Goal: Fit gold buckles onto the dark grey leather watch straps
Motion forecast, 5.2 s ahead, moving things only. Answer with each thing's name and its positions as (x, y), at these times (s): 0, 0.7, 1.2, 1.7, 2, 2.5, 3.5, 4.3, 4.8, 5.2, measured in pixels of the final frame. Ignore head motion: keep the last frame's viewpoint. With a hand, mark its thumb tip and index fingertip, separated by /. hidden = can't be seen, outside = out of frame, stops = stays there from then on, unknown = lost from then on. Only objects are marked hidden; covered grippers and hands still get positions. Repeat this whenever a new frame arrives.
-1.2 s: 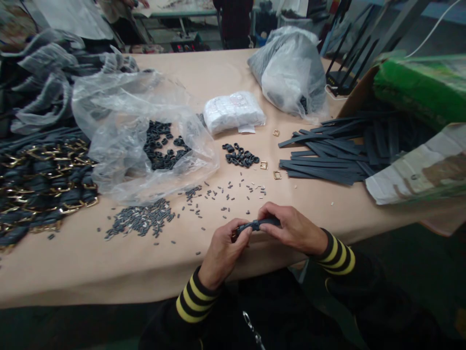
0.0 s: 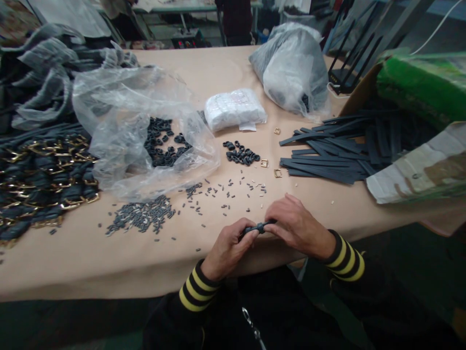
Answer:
dark grey leather watch strap: (265, 227) (259, 222) (233, 205) stops
dark grey leather watch strap: hidden hidden (302, 165) (309, 196) (280, 230) (256, 229) (268, 227) (274, 250) (263, 236) (284, 226)
left hand: (257, 233)/(258, 237) (256, 224)/(257, 223) (211, 202)/(206, 193) (249, 210)/(252, 213) (248, 217)/(251, 224) (238, 215)/(238, 225) (252, 228)/(249, 237) (249, 220)/(248, 228) (248, 225)/(255, 227) (231, 178)/(237, 176)
right hand: (265, 229)/(267, 226) (257, 225)/(254, 225) (300, 167)/(299, 166) (273, 194)/(265, 188) (262, 221)/(253, 213) (258, 235)/(252, 230) (284, 220)/(289, 230) (254, 237)/(253, 237) (250, 231)/(249, 232) (266, 208)/(265, 210)

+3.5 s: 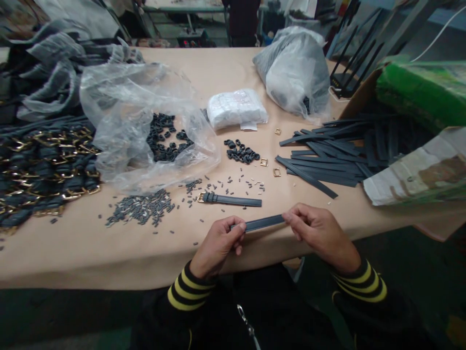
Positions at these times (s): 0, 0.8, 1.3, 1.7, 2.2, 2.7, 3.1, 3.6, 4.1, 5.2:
dark grey leather watch strap: (265, 223) (270, 245) (260, 231) (281, 223) (283, 222) (272, 218) (266, 222) (268, 215) (312, 201) (298, 146)
gold buckle: (277, 172) (277, 172) (277, 172) (277, 172) (277, 172) (277, 172) (277, 172) (277, 172) (277, 172) (261, 167)
small dark keeper loop: hidden hidden hidden hidden hidden (240, 202) (256, 215) (256, 210) hidden hidden
left hand: (249, 224)/(246, 232) (247, 215)/(246, 224) (246, 220)/(252, 223) (231, 174)/(237, 173) (241, 159)/(242, 161) (243, 202)/(241, 206) (255, 220)/(255, 217) (267, 209)/(266, 218) (272, 166)/(275, 170) (261, 167)/(258, 171)
right hand: (281, 216)/(286, 227) (251, 232)/(250, 232) (247, 225)/(247, 227) (264, 204)/(263, 207) (266, 199)/(266, 207) (257, 209)/(254, 215) (260, 220)/(264, 231) (261, 210)/(261, 213) (303, 182)/(301, 190) (281, 138)/(281, 140)

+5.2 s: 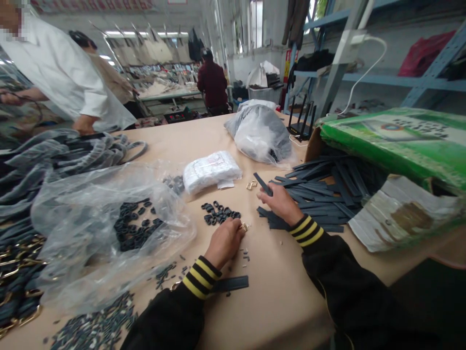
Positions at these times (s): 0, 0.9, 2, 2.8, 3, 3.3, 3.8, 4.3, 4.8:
dark grey leather watch strap: (275, 199) (279, 343) (276, 342) outside outside outside outside (267, 348) (266, 340)
gold buckle: (244, 227) (237, 316) (233, 327) (228, 341) (248, 345) (248, 339) (245, 345) (243, 344) (247, 338)
left hand: (243, 229)/(242, 235) (238, 316)/(238, 318) (231, 331)/(229, 327) (226, 343)/(227, 342) (243, 347)/(243, 348) (245, 340)/(241, 338) (237, 342)/(246, 345) (238, 340)/(245, 344) (241, 338)/(244, 339)
right hand: (257, 195)/(258, 195) (239, 310)/(242, 312) (244, 332)/(249, 331) outside outside outside/(244, 339) (249, 349)/outside outside (253, 340)/(250, 343)

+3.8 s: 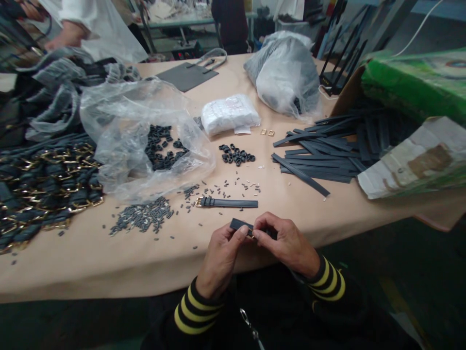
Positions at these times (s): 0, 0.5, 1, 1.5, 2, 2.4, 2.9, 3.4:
dark grey leather watch strap: (268, 235) (269, 234) (268, 231) (261, 230) (266, 232) (261, 233) (246, 231) (235, 208)
gold buckle: (251, 233) (250, 233) (253, 231) (251, 230) (249, 235) (244, 239) (225, 227) (215, 211)
left hand: (247, 228)/(253, 232) (248, 227)/(252, 231) (250, 227)/(252, 230) (250, 228)/(249, 223) (249, 239)/(250, 230) (244, 236)/(243, 243) (238, 229)/(232, 235) (227, 207)/(228, 216)
right hand: (256, 233)/(255, 234) (258, 236)/(254, 238) (258, 230)/(256, 232) (252, 231)/(258, 226) (252, 236)/(253, 235) (249, 239)/(250, 237) (245, 237)/(246, 237) (234, 194)/(234, 196)

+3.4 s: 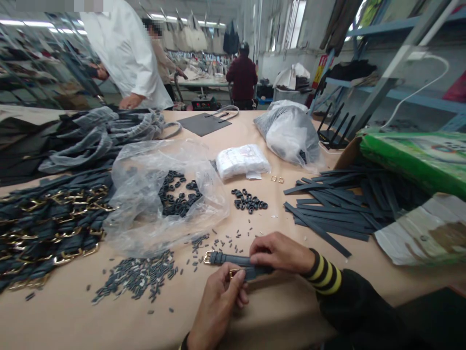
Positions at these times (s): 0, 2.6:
dark grey leather watch strap: (255, 271) (258, 297)
left hand: (247, 270)/(246, 282) (250, 290)/(259, 297)
right hand: (253, 251)/(252, 254) (259, 295)/(259, 286)

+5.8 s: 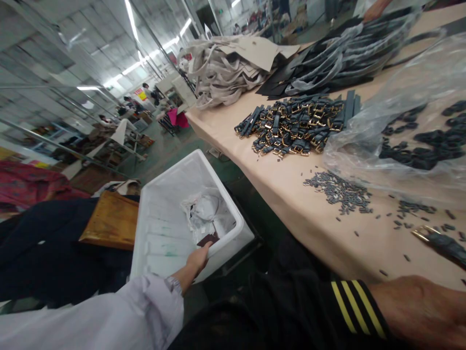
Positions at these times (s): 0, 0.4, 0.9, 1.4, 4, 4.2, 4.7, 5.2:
dark grey leather watch strap: hidden outside (460, 251) outside stops
gold buckle: hidden hidden (424, 228) (446, 233) stops
handful of dark keeper loops: (426, 139) (426, 139) (426, 139) (426, 139) outside outside outside outside

